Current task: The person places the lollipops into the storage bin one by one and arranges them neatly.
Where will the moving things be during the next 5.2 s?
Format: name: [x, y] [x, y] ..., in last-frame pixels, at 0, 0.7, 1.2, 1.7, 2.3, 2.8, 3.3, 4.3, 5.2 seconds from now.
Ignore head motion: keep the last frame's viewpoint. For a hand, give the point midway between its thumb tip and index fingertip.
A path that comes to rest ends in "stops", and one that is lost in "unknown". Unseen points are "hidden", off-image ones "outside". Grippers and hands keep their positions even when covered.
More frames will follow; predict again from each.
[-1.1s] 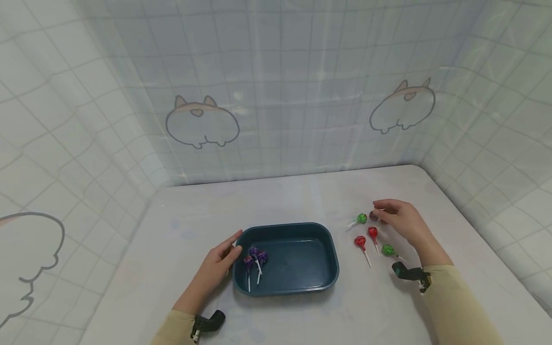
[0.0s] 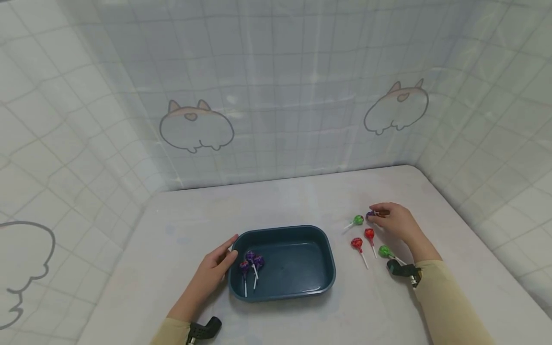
purple lollipop: [370, 216] [370, 216] [374, 206] [375, 204] [357, 216] [351, 214] [340, 217] [297, 227] [265, 248]
right hand: [364, 215] [364, 219] [367, 208] [370, 198] [350, 206] [342, 213] [331, 215] [286, 227] [256, 249]

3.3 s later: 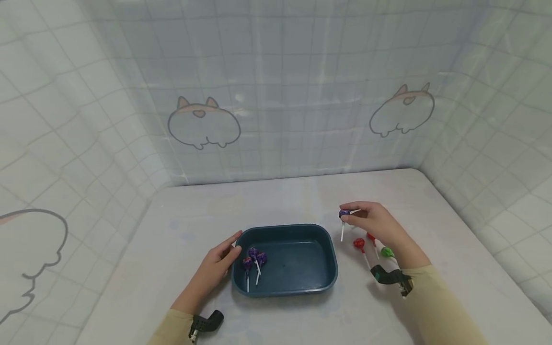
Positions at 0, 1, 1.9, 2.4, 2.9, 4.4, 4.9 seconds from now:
purple lollipop: [344, 217] [301, 225] [269, 245] [271, 253] stops
right hand: [335, 215] [291, 225] [260, 245] [261, 253] [260, 254] [275, 231] [304, 215]

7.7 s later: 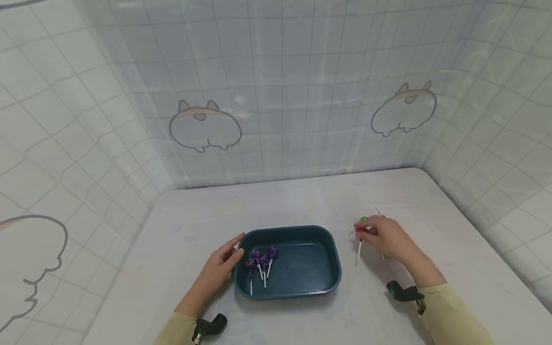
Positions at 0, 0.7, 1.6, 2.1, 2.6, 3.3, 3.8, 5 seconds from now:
red lollipop: [361, 233] [334, 225] [294, 248] [284, 259] [280, 262] stops
right hand: [351, 235] [326, 224] [285, 249] [275, 261] [271, 265] [271, 267] [273, 262] [322, 232]

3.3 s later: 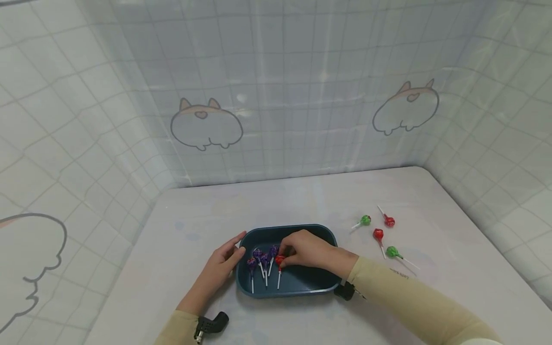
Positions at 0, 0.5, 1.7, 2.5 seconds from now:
right hand: [273, 265] [274, 260] [324, 231] [362, 218]

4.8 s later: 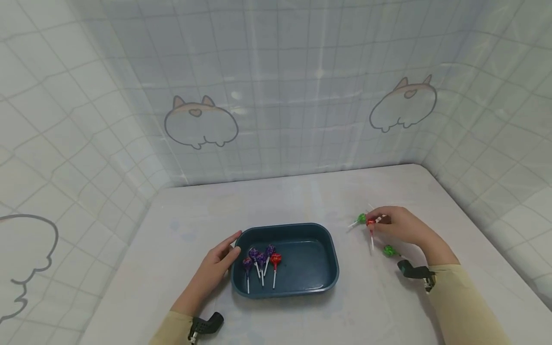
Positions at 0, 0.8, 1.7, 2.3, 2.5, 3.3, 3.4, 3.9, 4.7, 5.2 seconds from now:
red lollipop: [371, 227] [353, 219] [320, 227] [297, 239] [292, 242] [286, 251] stops
right hand: [362, 226] [345, 220] [311, 226] [286, 239] [282, 244] [277, 253] [277, 254] [274, 255] [275, 251] [298, 231]

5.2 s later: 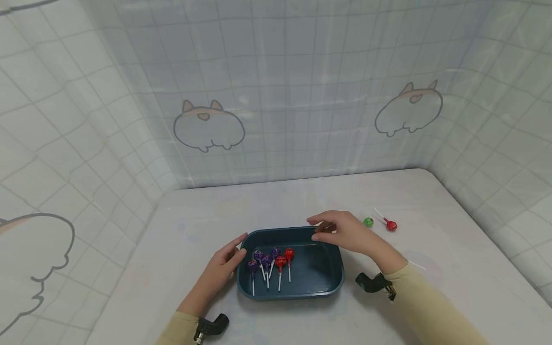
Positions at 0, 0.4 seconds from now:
right hand: [303, 233] [329, 222]

